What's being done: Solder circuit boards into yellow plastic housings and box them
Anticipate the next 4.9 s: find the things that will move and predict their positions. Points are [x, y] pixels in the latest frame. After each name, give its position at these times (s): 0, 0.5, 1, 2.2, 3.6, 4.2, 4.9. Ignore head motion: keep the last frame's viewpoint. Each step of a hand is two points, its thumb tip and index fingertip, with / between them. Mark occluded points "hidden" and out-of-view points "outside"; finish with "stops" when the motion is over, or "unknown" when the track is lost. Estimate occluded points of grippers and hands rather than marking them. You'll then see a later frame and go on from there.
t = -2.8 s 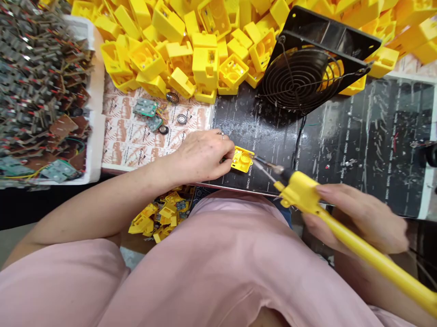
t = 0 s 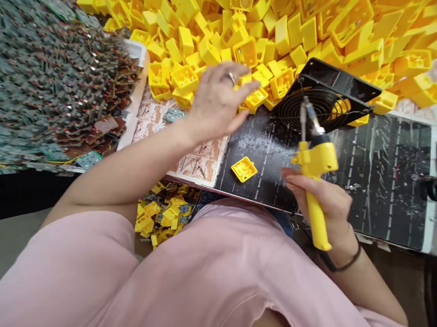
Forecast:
yellow soldering iron: [314, 173] [262, 160] [285, 164] [289, 161] hidden [346, 210] [313, 232]
yellow plastic housing: [244, 169] [248, 172] [265, 176] [256, 183] stops
yellow plastic housing: hidden [226, 131] [230, 155] [265, 162] stops
small circuit board with wires: [173, 115] [173, 115] [173, 115] hidden [244, 145] hidden hidden
left hand: [245, 117]/[260, 99] [228, 117]/[232, 117] [229, 166]/[237, 141] [216, 141]/[215, 135] [243, 137]/[239, 140] [242, 173]/[240, 178] [246, 178]/[239, 183]
right hand: [279, 186]/[281, 180] [245, 177]/[247, 168] [262, 184]/[266, 175] [258, 188]/[264, 172] unknown

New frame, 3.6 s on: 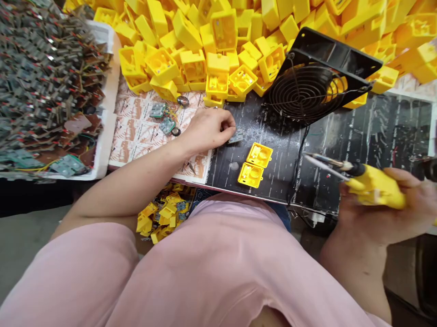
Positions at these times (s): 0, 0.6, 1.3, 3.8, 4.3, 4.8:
yellow soldering iron: hidden [345, 200] [309, 225] [326, 194] [287, 172] [322, 222]
small circuit board with wires: [236, 136] hidden hidden [231, 177] hidden hidden
left hand: [234, 128]/[231, 132] [235, 167]/[233, 173] [239, 172]/[233, 178] [240, 160]/[241, 163] [240, 167]/[238, 172] [240, 171]/[235, 175]

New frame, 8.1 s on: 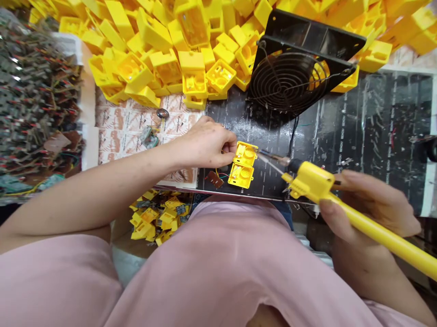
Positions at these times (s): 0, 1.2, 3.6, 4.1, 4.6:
yellow soldering iron: [326, 194] [313, 193] [348, 177] [324, 179] [339, 173]
left hand: [229, 152]/[224, 157] [231, 152]/[227, 154] [233, 190]/[253, 173] [219, 158]/[221, 125] [222, 155]/[245, 144]
right hand: [309, 195]/[335, 169] [302, 195]/[306, 187] [337, 184]/[367, 163] [299, 181]/[342, 166] [292, 187]/[298, 172]

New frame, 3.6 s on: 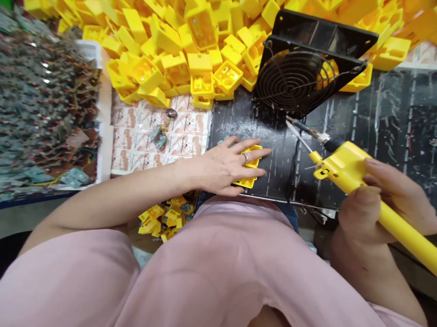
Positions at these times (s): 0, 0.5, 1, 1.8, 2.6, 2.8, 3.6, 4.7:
yellow soldering iron: [355, 180] [330, 180] [346, 175] [254, 159] [275, 145] [314, 147] [269, 152] [251, 145]
yellow plastic housing: hidden hidden [230, 159] [234, 170] [253, 164] [262, 160] [253, 167] [240, 173]
yellow plastic housing: hidden hidden [236, 141] [213, 152] [213, 151] [213, 151] [234, 135] [238, 152]
left hand: [237, 190]/[257, 173] [223, 158]/[226, 125] [226, 154]/[249, 144] [215, 165]/[215, 137] [165, 222]/[178, 215] unknown
right hand: [344, 187]/[377, 166] [304, 183]/[348, 167] [296, 188]/[302, 173] [245, 169]/[237, 164] [257, 164]/[256, 157] [281, 162]/[274, 154] [245, 177]/[250, 162] [234, 183]/[232, 160]

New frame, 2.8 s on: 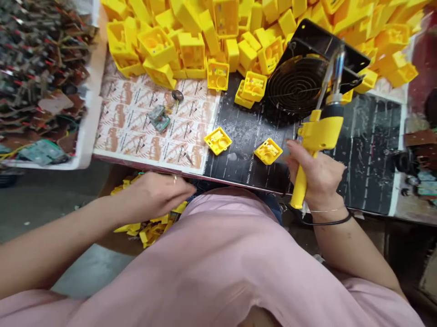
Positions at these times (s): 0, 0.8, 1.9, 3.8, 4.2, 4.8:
yellow soldering iron: [317, 141] [275, 145] [259, 137] hidden [351, 165] hidden
yellow plastic housing: [268, 152] [259, 158] [245, 162] stops
yellow plastic housing: [218, 141] [239, 128] [245, 144] [248, 141] stops
small circuit board with wires: hidden hidden [154, 106] hidden [216, 140] [221, 132]
right hand: [284, 154]/[282, 145] [249, 168]/[257, 153] [238, 173]/[240, 149] unknown

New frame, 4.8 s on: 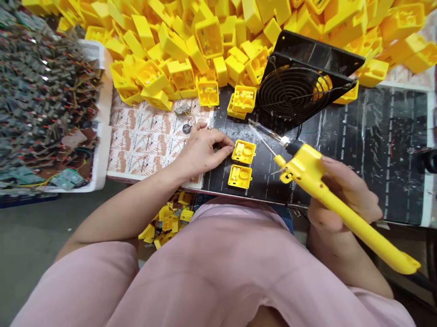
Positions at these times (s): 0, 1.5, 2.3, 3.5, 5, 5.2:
yellow soldering iron: hidden [314, 182] [306, 181] [315, 182] [320, 178] [308, 167]
small circuit board with wires: [216, 146] [222, 159] [221, 159] [223, 154] hidden hidden
left hand: [230, 148]/[231, 150] [230, 143]/[230, 147] [229, 142]/[229, 146] [225, 138]/[225, 131] [231, 142]/[230, 149] [228, 141]/[226, 147]

